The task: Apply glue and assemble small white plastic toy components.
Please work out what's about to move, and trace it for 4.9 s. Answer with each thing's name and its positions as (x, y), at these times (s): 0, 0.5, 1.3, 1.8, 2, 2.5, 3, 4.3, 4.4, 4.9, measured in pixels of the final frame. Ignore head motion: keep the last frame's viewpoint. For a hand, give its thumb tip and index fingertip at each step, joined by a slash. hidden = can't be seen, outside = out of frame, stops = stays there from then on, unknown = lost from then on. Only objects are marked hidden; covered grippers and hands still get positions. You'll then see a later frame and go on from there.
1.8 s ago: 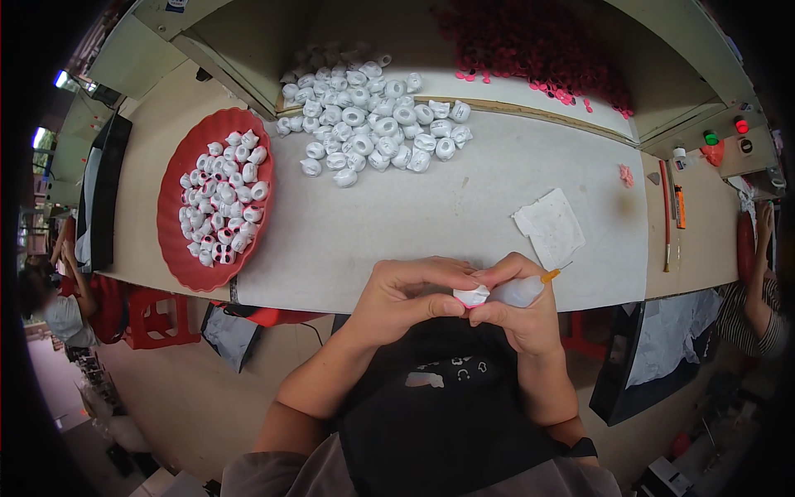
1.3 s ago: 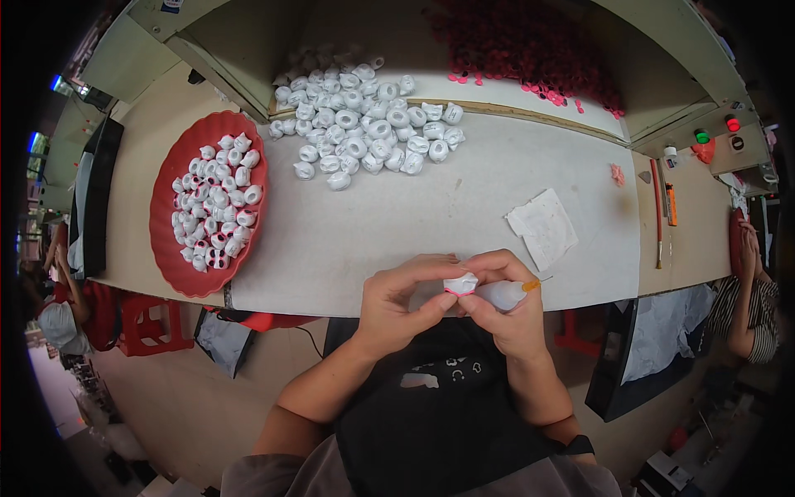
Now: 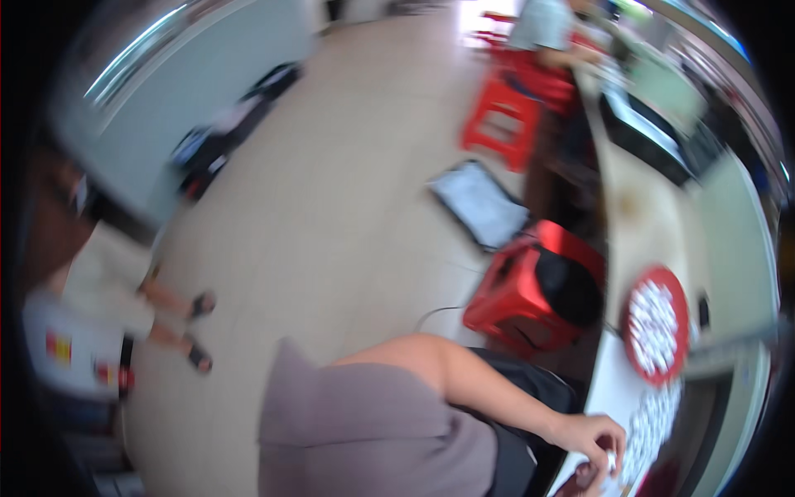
white toy head with pink insert: (611, 462) outside (605, 429) (608, 443) (615, 436) (633, 415) (617, 323) (678, 258) (682, 307) (660, 362)
left hand: (604, 471)/(614, 463) outside (608, 428)/(612, 428) (612, 442)/(615, 443) (605, 455)/(607, 454) (632, 424)/(634, 430) (615, 323)/(629, 310) (685, 286)/(700, 249) (685, 316)/(702, 278) (654, 373)/(667, 369)
right hand: (592, 456)/(602, 449) outside unknown

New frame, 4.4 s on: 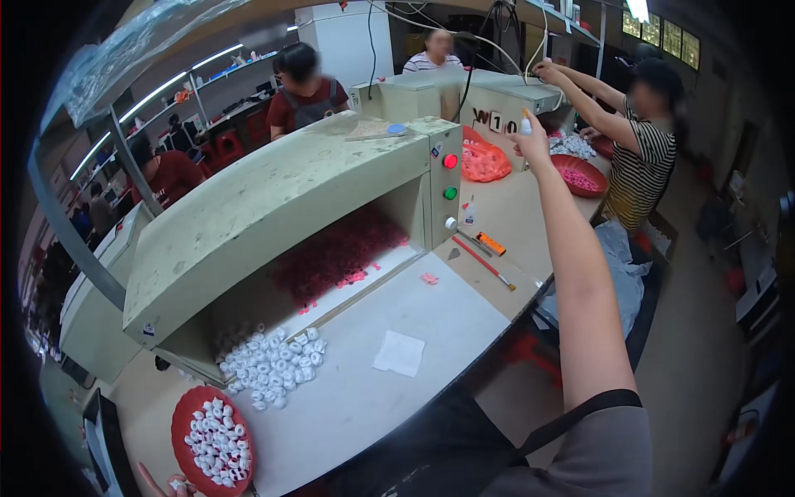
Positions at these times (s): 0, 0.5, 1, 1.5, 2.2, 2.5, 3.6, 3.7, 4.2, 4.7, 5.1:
translucent glue bottle with orange nozzle: (525, 127) (483, 111) (452, 301) (431, 333) (405, 371) (415, 373) (383, 379) (372, 383) (380, 387) (377, 387) (374, 401)
white toy head with pink insert: (176, 486) (219, 450) (224, 424) hidden hidden hidden hidden hidden hidden hidden hidden
white plastic toy head: hidden hidden hidden hidden hidden hidden (160, 474) hidden (154, 410) (312, 412) (321, 419)
left hand: (178, 488)/(144, 469) (230, 449)/(216, 433) (231, 429)/(225, 421) (230, 452)/(214, 441) (279, 312)/(273, 302) (262, 318)/(260, 309) (161, 479)/(146, 472) unknown
right hand: (507, 137)/(521, 111) (472, 121)/(472, 91) (396, 315)/(385, 287) (375, 375)/(361, 353) (388, 388)/(375, 368) (396, 390)/(383, 371) (381, 395)/(370, 373) (371, 400)/(360, 379) (371, 401)/(364, 379) (380, 400)/(370, 375) (369, 417)/(378, 386)

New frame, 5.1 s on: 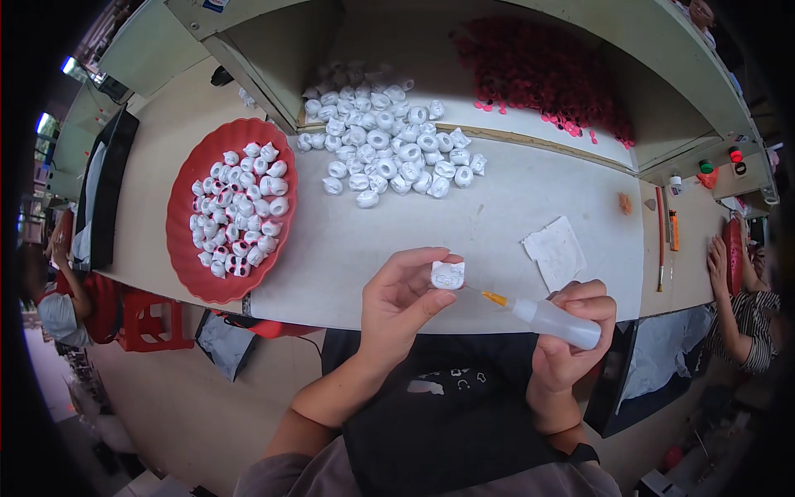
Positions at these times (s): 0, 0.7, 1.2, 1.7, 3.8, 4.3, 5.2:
translucent glue bottle with orange nozzle: (558, 323) (539, 338) (539, 340) (538, 341) (464, 128) (546, 159) (510, 287)
white plastic toy head: (447, 275) (448, 278) (452, 281) (455, 282) (364, 252) (419, 257) (451, 280)
small pink plastic insert: hidden hidden hidden hidden hidden (506, 145) (449, 291)
left hand: (451, 296)/(441, 254) (454, 302)/(442, 257) (457, 302)/(449, 261) (459, 301)/(454, 262) (374, 264)/(362, 225) (423, 277)/(412, 234) (452, 297)/(452, 266)
right hand: (537, 340)/(574, 308) (502, 350)/(551, 328) (501, 354)/(547, 329) (501, 352)/(548, 328) (489, 132)/(484, 128) (520, 160)/(521, 153) (469, 293)/(485, 280)

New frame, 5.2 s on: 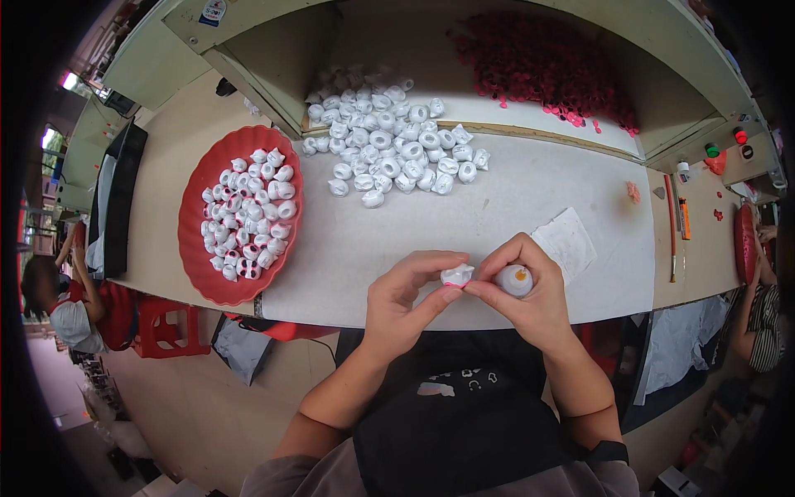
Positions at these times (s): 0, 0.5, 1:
white plastic toy head: (456, 276) (470, 290) (477, 279)
small pink plastic insert: (455, 287) (471, 301) (476, 290)
left hand: (457, 293)/(457, 261) (460, 304)/(465, 278) (470, 292)/(478, 265)
right hand: (474, 288)/(491, 275) (471, 308)/(468, 274) (479, 296)/(479, 267)

